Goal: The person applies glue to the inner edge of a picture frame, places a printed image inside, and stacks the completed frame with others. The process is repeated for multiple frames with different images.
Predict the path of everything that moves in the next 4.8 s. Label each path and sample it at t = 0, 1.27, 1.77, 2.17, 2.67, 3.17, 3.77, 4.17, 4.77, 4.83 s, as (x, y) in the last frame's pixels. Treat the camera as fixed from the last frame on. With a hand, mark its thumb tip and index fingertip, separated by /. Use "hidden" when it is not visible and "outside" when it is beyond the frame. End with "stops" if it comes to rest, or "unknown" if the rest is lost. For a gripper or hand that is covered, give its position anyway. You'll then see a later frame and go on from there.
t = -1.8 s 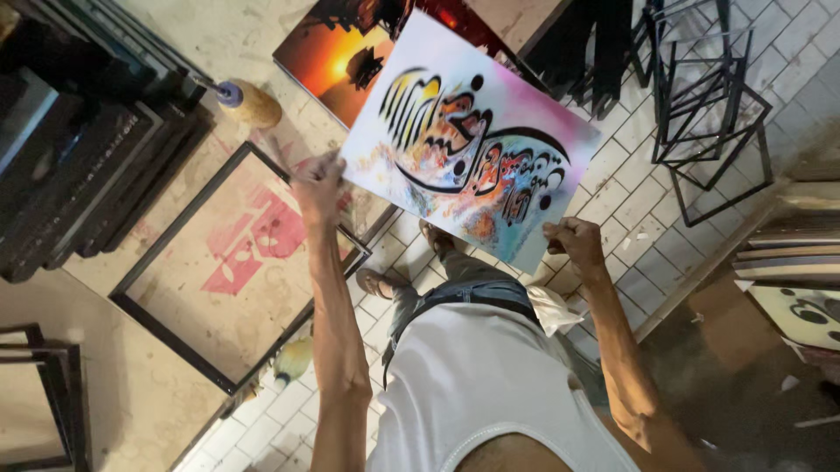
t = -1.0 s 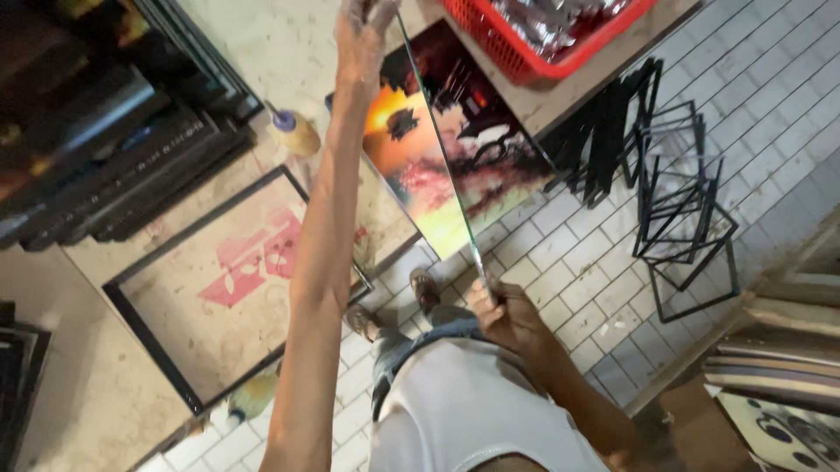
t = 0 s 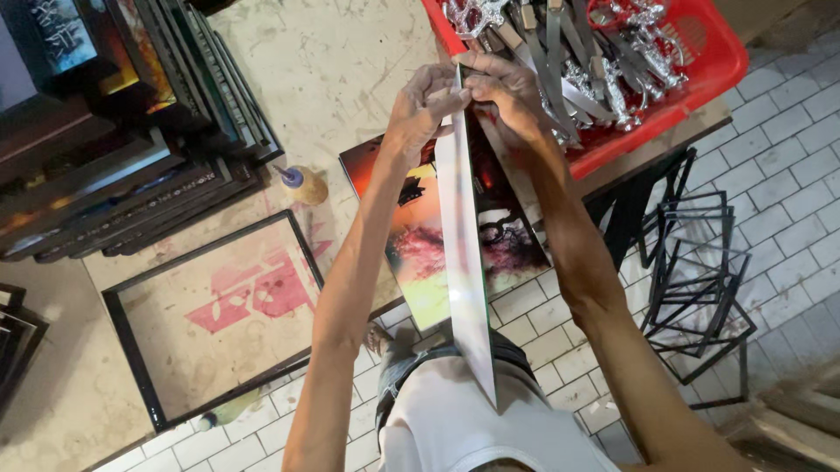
colorful Arabic calligraphy print: (475, 236) (498, 230) (407, 290) (331, 341) (233, 407) (249, 361) (207, 331) (216, 324) (240, 313) (239, 314)
golden crescent and sunset print: (463, 236) (393, 240) (420, 237) (411, 240) stops
black rectangular picture frame: (220, 319) (220, 319) (220, 319) (220, 319) (220, 319) (220, 319) (220, 319) (220, 319) (243, 311) (242, 312)
left hand: (465, 97)/(455, 74) (361, 263)/(349, 223) (380, 270)/(366, 257) (387, 267)/(376, 255) (219, 421)/(261, 380) (159, 436)/(176, 395) (130, 397)/(114, 370) (143, 384)/(126, 357) (200, 409)/(178, 404) (192, 415)/(176, 406)
right hand: (475, 85)/(462, 62) (528, 217)/(524, 190) unknown

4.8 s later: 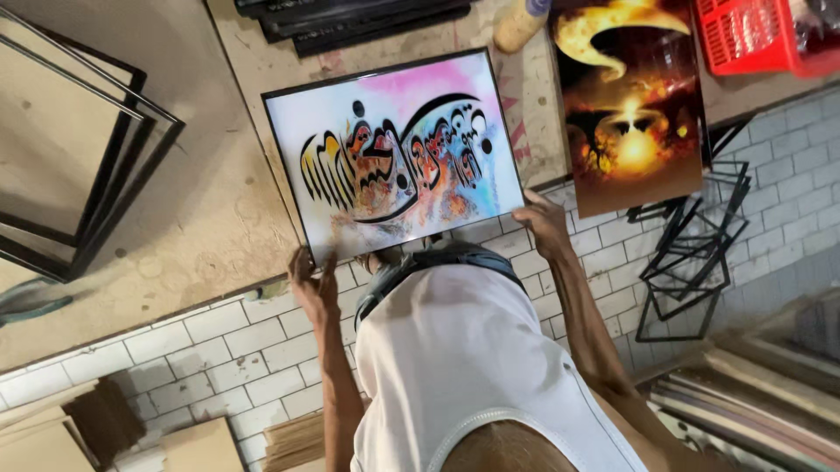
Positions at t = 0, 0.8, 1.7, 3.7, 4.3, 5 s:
colorful Arabic calligraphy print: (395, 156) (395, 154) (396, 136) hidden hidden hidden
black rectangular picture frame: (395, 156) (395, 154) (396, 136) hidden hidden hidden
black rectangular picture frame: (50, 138) (50, 138) (50, 138) (50, 138) outside (240, 159)
left hand: (335, 255)/(308, 246) (346, 237)/(295, 213) (321, 189)/(286, 184) unknown
right hand: (518, 212)/(519, 192) (506, 156)/(525, 127) (474, 162)/(507, 102) outside (497, 108)/(486, 108) (449, 195)/(441, 187)

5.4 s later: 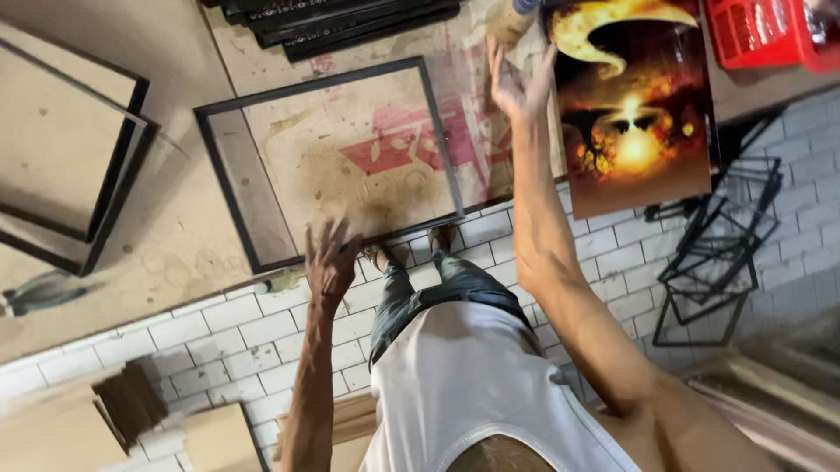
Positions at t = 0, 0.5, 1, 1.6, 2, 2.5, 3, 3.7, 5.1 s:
black rectangular picture frame: (333, 164) (373, 147) (357, 155) (351, 165) (355, 157) (348, 138) (368, 139) (378, 146) (378, 150)
glue bottle with blue nozzle: (512, 21) (537, 36) (388, 170) (365, 194) (361, 184) (303, 82) (298, 89) (482, 35) (464, 106)
left hand: (357, 245)/(361, 236) (345, 247)/(322, 235) (341, 244)/(301, 235) (347, 238)/(301, 228) (349, 242)/(305, 230) (345, 240)/(307, 229) (347, 242)/(307, 231) (337, 248)/(300, 238) (343, 252)/(306, 248)
right hand: (563, 25)/(492, 22) (544, 38)/(527, 17) (394, 191)/(383, 159) (365, 210)/(361, 186) (357, 202)/(354, 175) (292, 96)/(294, 88) (276, 103)/(275, 54) (455, 42)/(473, 2) (452, 124)/(447, 81)

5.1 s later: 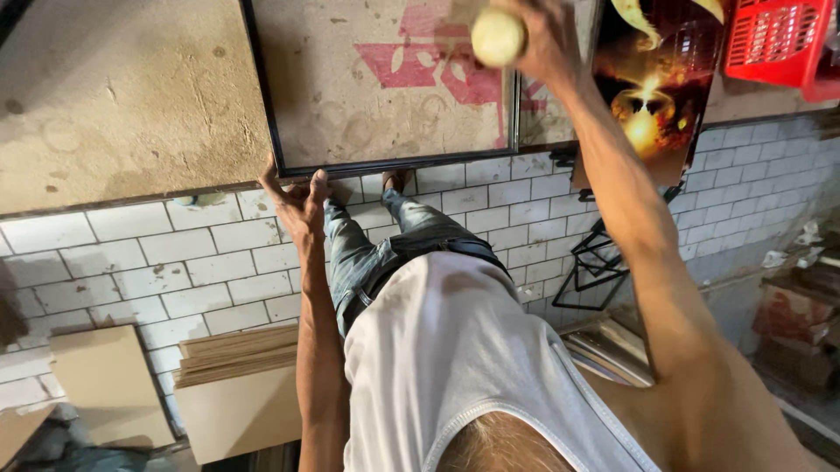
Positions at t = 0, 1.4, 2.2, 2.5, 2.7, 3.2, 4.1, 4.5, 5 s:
golden crescent and sunset print: (652, 79) (652, 79) (652, 79) (652, 79) (652, 79) (598, 102) (597, 191) (443, 143) (371, 46)
glue bottle with blue nozzle: (499, 35) (451, 113) outside outside outside stops
left hand: (321, 172)/(273, 157) (329, 163)/(271, 146) (269, 211)/(243, 198) (328, 183)/(318, 170) (390, 168)/(385, 161) (439, 171)/(437, 157) (505, 141)/(507, 114) (321, 168)/(313, 141) (258, 117)/(226, 84)
right hand: (477, 53)/outside (443, 130)/(436, 114) outside unknown

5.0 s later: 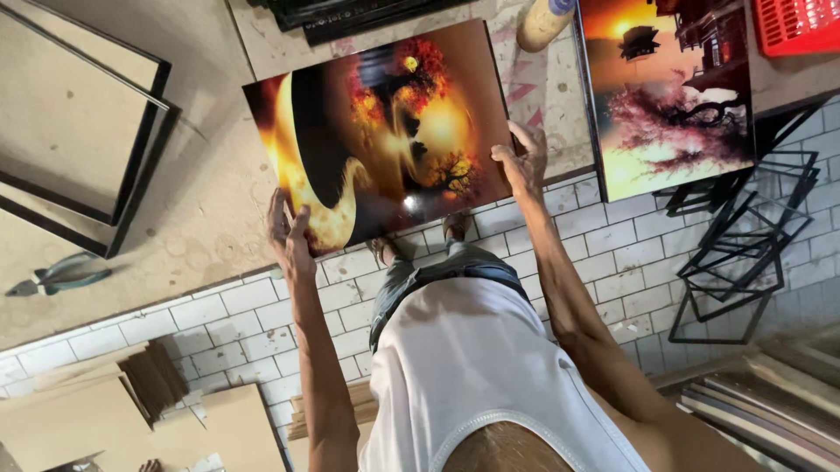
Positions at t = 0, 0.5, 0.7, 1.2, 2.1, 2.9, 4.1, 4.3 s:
golden crescent and sunset print: (383, 135) (391, 131) (390, 132) (396, 131) (398, 134) (400, 126) (407, 162) (402, 168)
black rectangular picture frame: (386, 136) (386, 136) (386, 136) (396, 131) (398, 134) (400, 126) (407, 162) (402, 168)
left hand: (305, 211)/(282, 192) (318, 198)/(290, 179) (320, 195)/(289, 177) (335, 230)/(316, 230) (424, 217)/(408, 170) (326, 195)/(296, 190) (311, 222)/(316, 224) (307, 217)/(312, 225)
right hand: (497, 147)/(507, 122) (495, 141)/(507, 115) (493, 140)/(509, 113) (520, 183)/(527, 164) (378, 98)/(355, 32) (488, 164)/(514, 140) (512, 200)/(503, 194) (499, 205)/(492, 200)

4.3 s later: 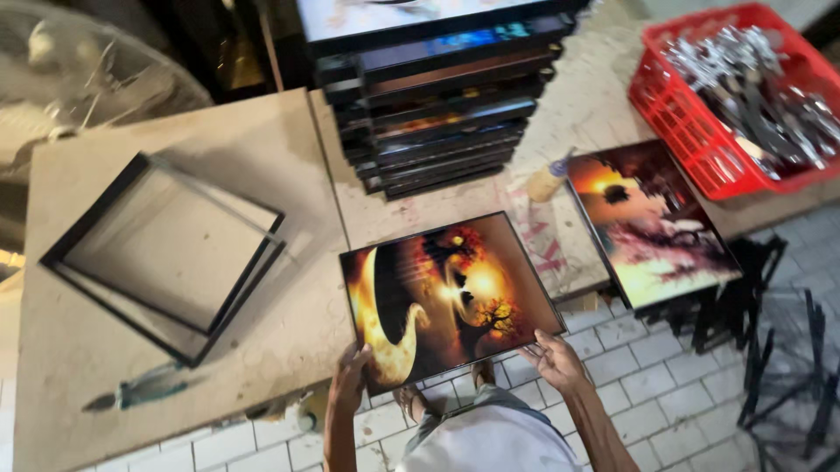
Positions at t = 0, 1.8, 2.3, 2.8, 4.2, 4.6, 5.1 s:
golden crescent and sunset print: (449, 302) outside (421, 24) hidden hidden hidden hidden
black rectangular picture frame: (449, 302) outside (421, 30) hidden hidden hidden hidden
black rectangular picture frame: (164, 260) (164, 260) (164, 260) (164, 260) (348, 303) (433, 267) (436, 268)
glue bottle with blue nozzle: (547, 181) (547, 181) (547, 181) (547, 181) (547, 181) (548, 180) (547, 207)
left hand: (368, 345)/(370, 353) (363, 41)/(352, 58) (299, 50)/(256, 36) (287, 98)/(273, 101) (431, 358)/(435, 348) (491, 351)/(484, 331) (394, 348)/(378, 337)

